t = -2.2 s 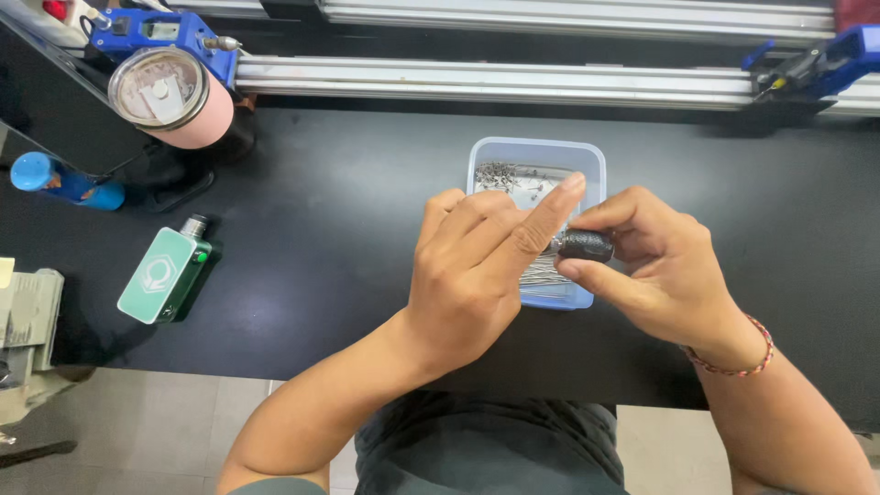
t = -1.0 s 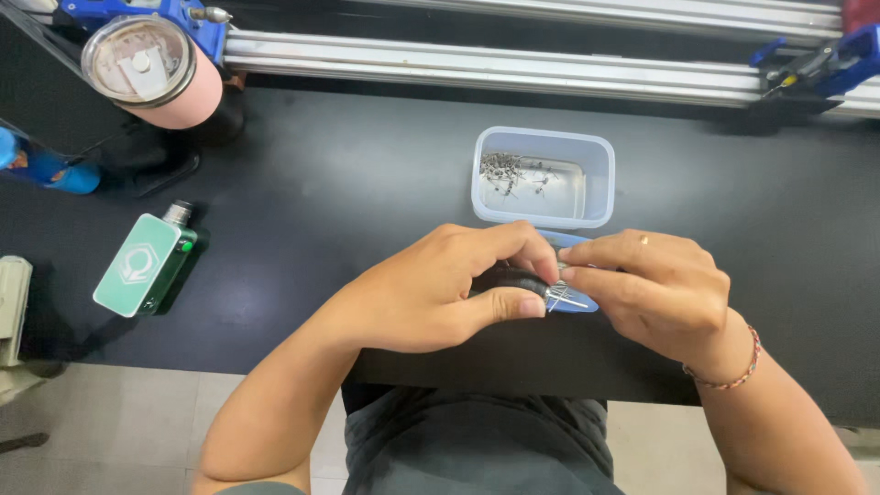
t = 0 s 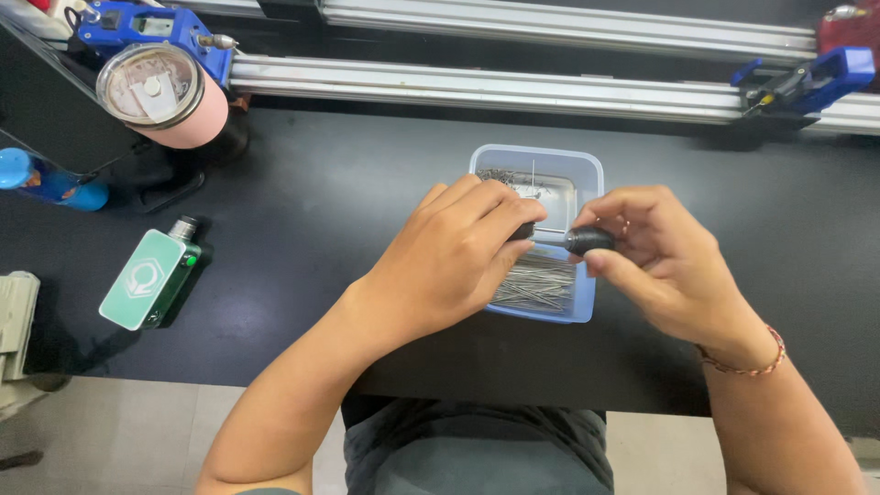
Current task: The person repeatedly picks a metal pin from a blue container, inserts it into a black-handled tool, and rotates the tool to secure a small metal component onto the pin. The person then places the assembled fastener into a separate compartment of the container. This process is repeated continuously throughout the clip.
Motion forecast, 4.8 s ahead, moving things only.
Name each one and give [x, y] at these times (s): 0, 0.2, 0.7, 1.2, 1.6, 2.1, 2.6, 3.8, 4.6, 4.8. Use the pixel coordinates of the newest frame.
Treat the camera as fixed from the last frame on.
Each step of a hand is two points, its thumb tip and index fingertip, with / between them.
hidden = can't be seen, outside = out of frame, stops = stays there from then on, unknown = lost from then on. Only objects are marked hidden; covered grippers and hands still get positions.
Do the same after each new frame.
black-handled tool with metal rod: [521, 231] [523, 234] [535, 241] [521, 230] [522, 226] [515, 234] [518, 229] [491, 208] [500, 236] [503, 267]
black oval winding tool: [590, 241] [586, 236] [575, 239] [587, 240] [588, 239] [587, 249] [589, 243] hidden hidden [624, 263]
thin metal pin: [533, 186] [532, 191] [548, 243] [568, 259] [562, 267] hidden hidden hidden hidden hidden
left hand: [522, 243]/[535, 217] [518, 237]/[534, 223] [536, 244]/[546, 224] [516, 227]/[559, 216] [509, 223]/[576, 217] [504, 238]/[569, 226] [532, 234]/[573, 222] [511, 234]/[526, 166] [520, 260]/[544, 218] [535, 283]/[546, 264]
right hand: [595, 258]/[596, 216] [595, 252]/[601, 236] [612, 251]/[573, 247] [609, 250]/[591, 202] [603, 192]/[594, 290] [608, 210]/[584, 303] [611, 206]/[596, 304] [554, 285]/[556, 284] [557, 278]/[577, 282] [568, 261]/[572, 261]

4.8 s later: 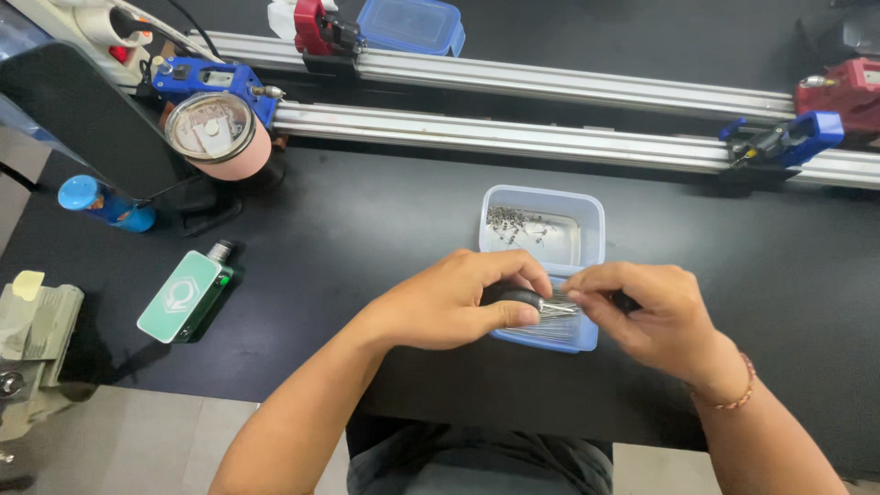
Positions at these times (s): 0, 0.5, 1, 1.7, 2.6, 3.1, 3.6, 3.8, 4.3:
black-handled tool with metal rod: [513, 298] [536, 305] [547, 274] [555, 270] [558, 274] [556, 282] [560, 285] [538, 275] [534, 282]
black oval winding tool: [623, 300] [625, 291] [627, 283] [587, 270] [598, 279] [595, 286] [596, 291] [601, 293] [585, 289]
thin metal pin: [564, 293] [574, 305] [567, 273] [558, 231] [570, 277] [570, 284] [574, 287] [569, 287] [559, 284]
left hand: [542, 313]/[551, 297] [559, 331]/[573, 302] [559, 298]/[571, 268] [551, 273]/[559, 256] [570, 268]/[579, 213] [559, 275]/[579, 219] [558, 280]/[588, 228] [532, 275]/[589, 269] [546, 305]/[571, 219]
right hand: [572, 296]/[575, 296] [593, 284]/[573, 302] [622, 309]/[610, 278] [603, 279]/[597, 267] [600, 286]/[595, 274] [604, 282]/[589, 295] [602, 285]/[593, 292] [608, 248]/[604, 340] [572, 311]/[581, 274]

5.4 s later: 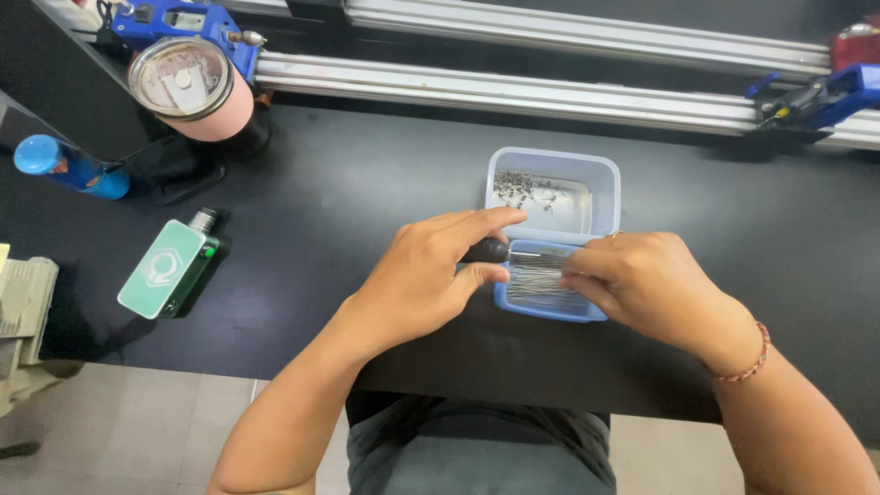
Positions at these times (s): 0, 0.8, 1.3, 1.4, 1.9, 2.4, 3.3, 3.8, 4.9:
black-handled tool with metal rod: [485, 252] [553, 294] [553, 255] [559, 257] [570, 262] [555, 253] hidden hidden [492, 242]
black oval winding tool: hidden hidden [624, 267] [626, 258] [607, 259] [614, 265] [621, 276] [613, 276] hidden
thin metal pin: hidden [580, 301] [580, 292] [580, 290] [580, 282] [592, 298] hidden hidden hidden
left hand: [495, 270]/[522, 218] [574, 318]/[590, 297] [548, 260]/[561, 247] [549, 262]/[566, 249] [568, 268]/[585, 246] [539, 259]/[612, 241] [564, 262]/[613, 256] [553, 266]/[604, 257] [504, 263]/[520, 199]
right hand: [571, 279]/[577, 281] [599, 283]/[590, 290] [609, 287]/[612, 258] [636, 280]/[645, 228] [638, 272]/[604, 282] [647, 230]/[613, 324] [648, 236]/[629, 325] [635, 239]/[625, 330] [567, 281]/[593, 292]

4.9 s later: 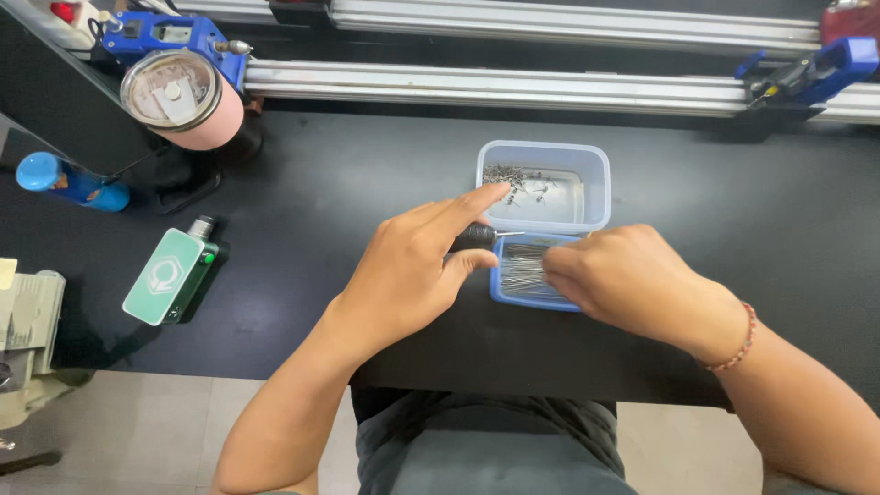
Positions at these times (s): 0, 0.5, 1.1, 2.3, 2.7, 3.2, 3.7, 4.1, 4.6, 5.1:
black-handled tool with metal rod: [476, 237] [504, 294] [532, 269] [544, 254] [519, 242] [525, 241] [528, 236] [537, 243] [558, 264] [542, 278]
black oval winding tool: hidden hidden hidden [585, 250] [589, 247] [596, 251] [591, 250] [607, 256] [611, 261] hidden
thin metal pin: hidden [544, 300] [557, 231] [560, 254] [572, 257] hidden hidden hidden [578, 264] [569, 277]
left hand: [489, 258]/[500, 193] [536, 319]/[540, 292] [547, 283]/[561, 258] [550, 255]/[555, 233] [508, 249]/[559, 234] [542, 256]/[569, 240] [527, 251]/[572, 234] [531, 256]/[596, 238] [552, 267]/[588, 205] [553, 304]/[586, 214]
right hand: [558, 272]/[585, 281] [567, 289]/[556, 287] [576, 256]/[589, 227] [609, 239]/[599, 300] [592, 276]/[606, 233] [592, 291]/[605, 234] [585, 285]/[599, 229] [626, 211]/[613, 307] [593, 287]/[608, 241] [596, 278]/[571, 271]

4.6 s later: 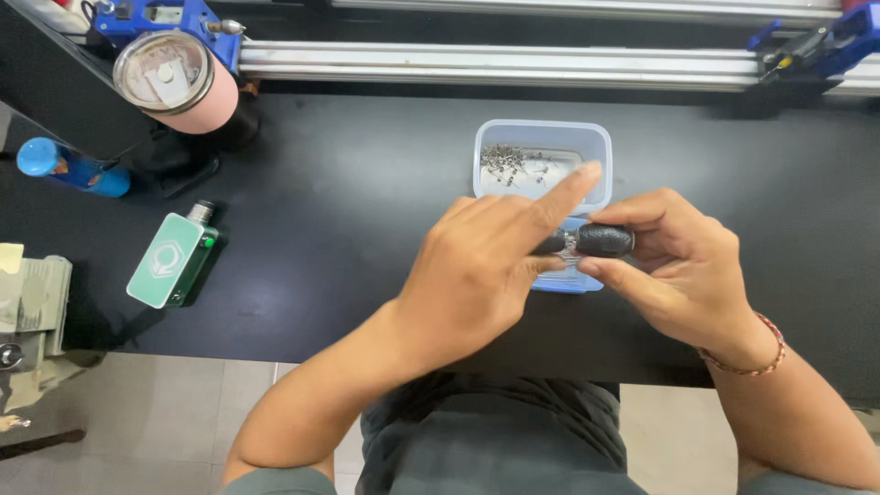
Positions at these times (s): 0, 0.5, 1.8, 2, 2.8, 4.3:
black-handled tool with metal rod: [549, 243] [531, 257] [490, 223] [499, 246] [530, 226] hidden
black oval winding tool: [605, 241] hidden hidden [650, 248] [651, 230] [599, 224]
thin metal pin: hidden hidden hidden [586, 245] hidden [566, 264]
left hand: [544, 247]/[577, 181] [545, 284]/[574, 191] [495, 244]/[528, 193] [524, 264]/[541, 247] [547, 243]/[564, 214] [526, 204]/[596, 185]
right hand: [587, 267]/[602, 220] [589, 258]/[564, 251] [566, 246]/[572, 245] [602, 238]/[595, 241] [598, 224]/[613, 181] [612, 185]/[620, 282]

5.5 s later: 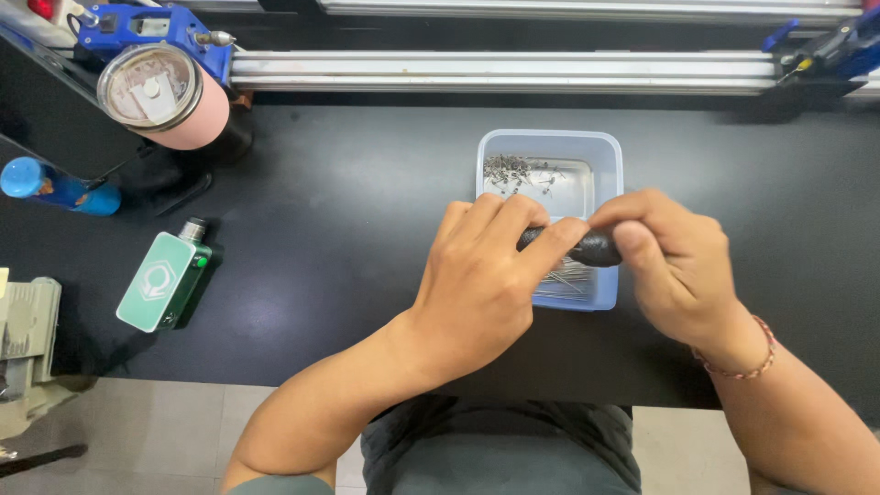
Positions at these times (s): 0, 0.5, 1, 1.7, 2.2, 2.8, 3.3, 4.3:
black-handled tool with metal rod: [531, 238] [527, 241] [517, 263] [517, 266] [515, 280] [517, 272] [526, 264] [488, 217]
black oval winding tool: [597, 247] [598, 250] [625, 264] [603, 295] [605, 301] hidden hidden [695, 256]
thin metal pin: hidden hidden [555, 263] [554, 271] [564, 276] [557, 269] [562, 264] [632, 244]
left hand: [512, 243]/[576, 227] [512, 247]/[577, 230] [549, 293]/[554, 167] [549, 289]/[557, 206] [555, 308]/[566, 209] [554, 300]/[560, 212] [557, 288]/[561, 219] [532, 236]/[521, 174]
right hand: [629, 224]/[597, 226] [631, 221]/[584, 238] [603, 283]/[623, 252] [587, 264]/[567, 266] [594, 275]/[578, 280] [590, 274]/[574, 266] [589, 271]/[581, 255] [635, 246]/[679, 231]

